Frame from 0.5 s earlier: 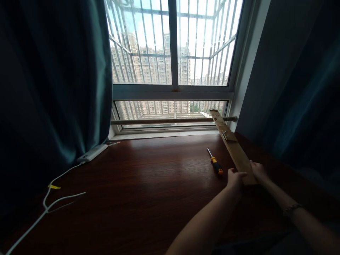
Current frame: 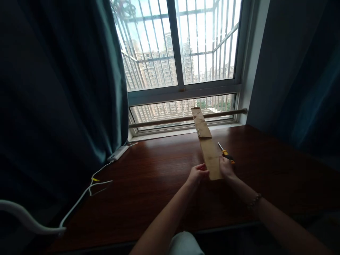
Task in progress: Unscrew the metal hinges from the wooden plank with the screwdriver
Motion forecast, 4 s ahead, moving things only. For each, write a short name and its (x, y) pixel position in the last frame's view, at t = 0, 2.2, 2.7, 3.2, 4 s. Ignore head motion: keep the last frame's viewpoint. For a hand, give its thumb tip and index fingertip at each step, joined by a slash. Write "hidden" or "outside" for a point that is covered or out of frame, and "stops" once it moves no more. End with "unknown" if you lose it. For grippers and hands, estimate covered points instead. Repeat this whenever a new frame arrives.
long wooden plank: (207, 144) (195, 151) stops
small wooden block with metal hinge: (204, 133) (192, 140) (192, 140) (192, 140) (190, 137)
left hand: (211, 172)/(208, 164) (196, 179)/(194, 174) (195, 178)/(194, 174) (188, 149)/(182, 143) (190, 143)/(186, 133)

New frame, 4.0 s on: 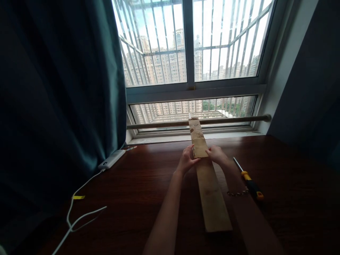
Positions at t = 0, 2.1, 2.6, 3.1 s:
black and yellow screwdriver: (248, 180) (208, 136) (207, 137) (205, 138)
small wooden block with metal hinge: (200, 151) (185, 156) stops
left hand: (200, 160)/(195, 145) (190, 156)/(194, 156) unknown
right hand: (206, 150)/(207, 155) (205, 133)/(208, 137) (203, 136)/(206, 139) (199, 138)/(205, 142)

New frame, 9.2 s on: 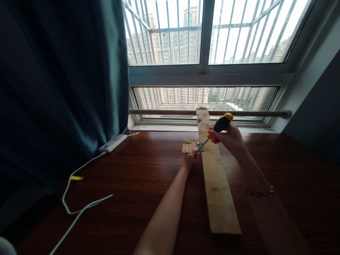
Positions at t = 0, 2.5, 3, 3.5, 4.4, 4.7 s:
black and yellow screwdriver: (216, 130) (217, 130) (216, 130) (219, 130) (236, 145) (227, 155)
right hand: (209, 131)/(216, 126) (211, 131)/(218, 131) (211, 133)/(215, 131) (214, 133)/(216, 127) (231, 127)/(235, 129) (220, 144)/(225, 146)

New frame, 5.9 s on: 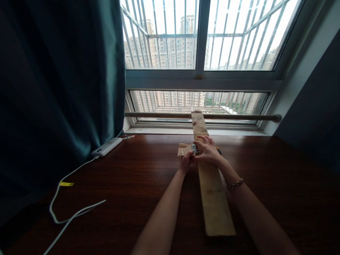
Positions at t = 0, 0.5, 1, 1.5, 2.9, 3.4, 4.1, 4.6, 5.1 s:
left hand: (192, 151)/(195, 152) (191, 149)/(195, 150) (166, 147)/(168, 145) (196, 147)/(195, 144) stops

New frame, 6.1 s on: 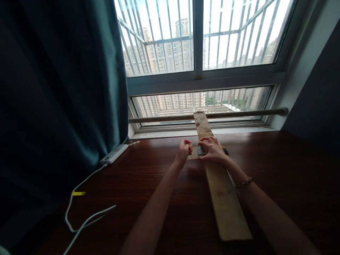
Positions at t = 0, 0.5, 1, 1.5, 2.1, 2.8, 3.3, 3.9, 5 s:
left hand: (192, 144)/(191, 144) (201, 156)/(200, 154) (202, 157)/(200, 154) (203, 158)/(201, 154) (202, 155)/(200, 154) stops

